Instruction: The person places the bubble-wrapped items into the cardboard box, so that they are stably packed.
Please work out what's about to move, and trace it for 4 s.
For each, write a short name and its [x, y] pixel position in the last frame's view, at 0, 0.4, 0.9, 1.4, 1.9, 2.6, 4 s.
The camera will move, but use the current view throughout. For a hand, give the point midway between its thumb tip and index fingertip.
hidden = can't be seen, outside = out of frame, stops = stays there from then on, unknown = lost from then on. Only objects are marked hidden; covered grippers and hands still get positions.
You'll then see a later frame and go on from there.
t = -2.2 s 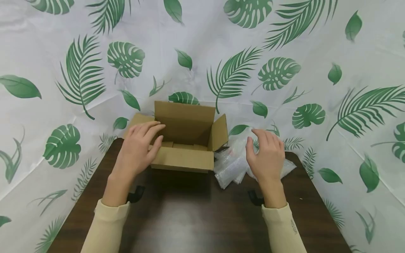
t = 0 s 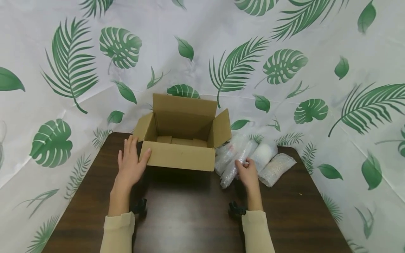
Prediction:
slim bubble-wrapped purple item: [238, 164] [242, 163] [257, 145] [253, 121] [194, 106] [172, 136] hidden
right hand: [242, 159] [249, 158] [263, 139] [254, 116] [203, 109] [175, 134] [174, 136]

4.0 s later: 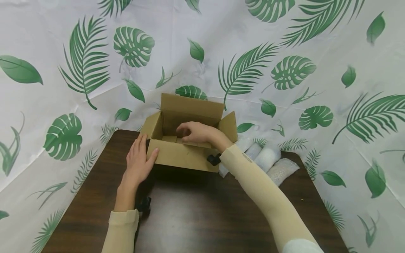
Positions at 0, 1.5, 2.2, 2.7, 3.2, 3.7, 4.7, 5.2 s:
wide bubble-wrapped brownish item: [282, 171] [282, 171] [281, 174] [281, 174] [281, 175] [283, 175] [288, 152] [278, 128]
right hand: [181, 136] [256, 148] [291, 171] [292, 171] [290, 170] [291, 170] [295, 143] [281, 119]

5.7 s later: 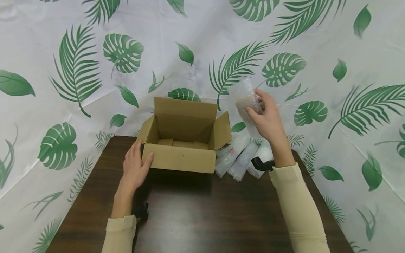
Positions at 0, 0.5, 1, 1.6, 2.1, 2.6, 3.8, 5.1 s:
wide bubble-wrapped brownish item: [247, 105] [211, 94] [179, 118] [174, 132] [175, 143] stops
right hand: [252, 99] [219, 93] [182, 114] [176, 126] [177, 127] [177, 129] [236, 130] [272, 161]

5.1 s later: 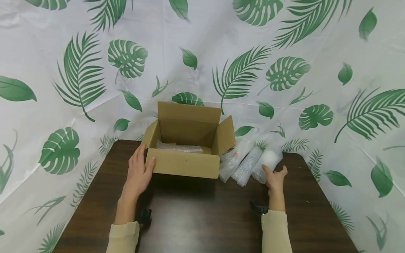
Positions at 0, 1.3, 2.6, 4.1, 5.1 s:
bubble-wrapped white bottle: [267, 164] [269, 164] [266, 132] [178, 119] [182, 138]
right hand: [276, 165] [278, 165] [274, 134] [192, 121] [191, 135]

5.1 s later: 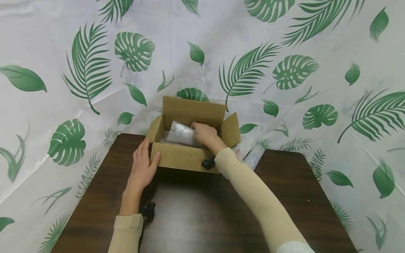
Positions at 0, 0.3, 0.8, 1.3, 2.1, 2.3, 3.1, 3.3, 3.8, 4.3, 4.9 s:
bubble-wrapped white bottle: [187, 134] [187, 134] [190, 136] [202, 133] stops
long bubble-wrapped bluish item: [254, 157] [254, 157] [254, 157] [254, 157] [254, 157] [256, 163] [253, 165] [255, 166] [258, 167] [266, 155] [270, 133]
right hand: [195, 131] [194, 128] [196, 128] [217, 124] [261, 147] [258, 157] [251, 165] [255, 164] [259, 163] [265, 153] [266, 131]

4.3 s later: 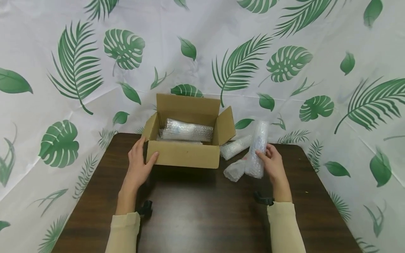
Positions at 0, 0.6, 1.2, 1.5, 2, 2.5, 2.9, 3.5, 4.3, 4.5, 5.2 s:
long bubble-wrapped bluish item: [258, 150] [259, 128] [237, 108] [216, 105] [187, 108] [182, 133] [181, 139] [181, 139] [185, 139] stops
right hand: [261, 147] [261, 125] [242, 107] [224, 104] [195, 107] [187, 130] [187, 139] [186, 138] [196, 130] [212, 130] [255, 149]

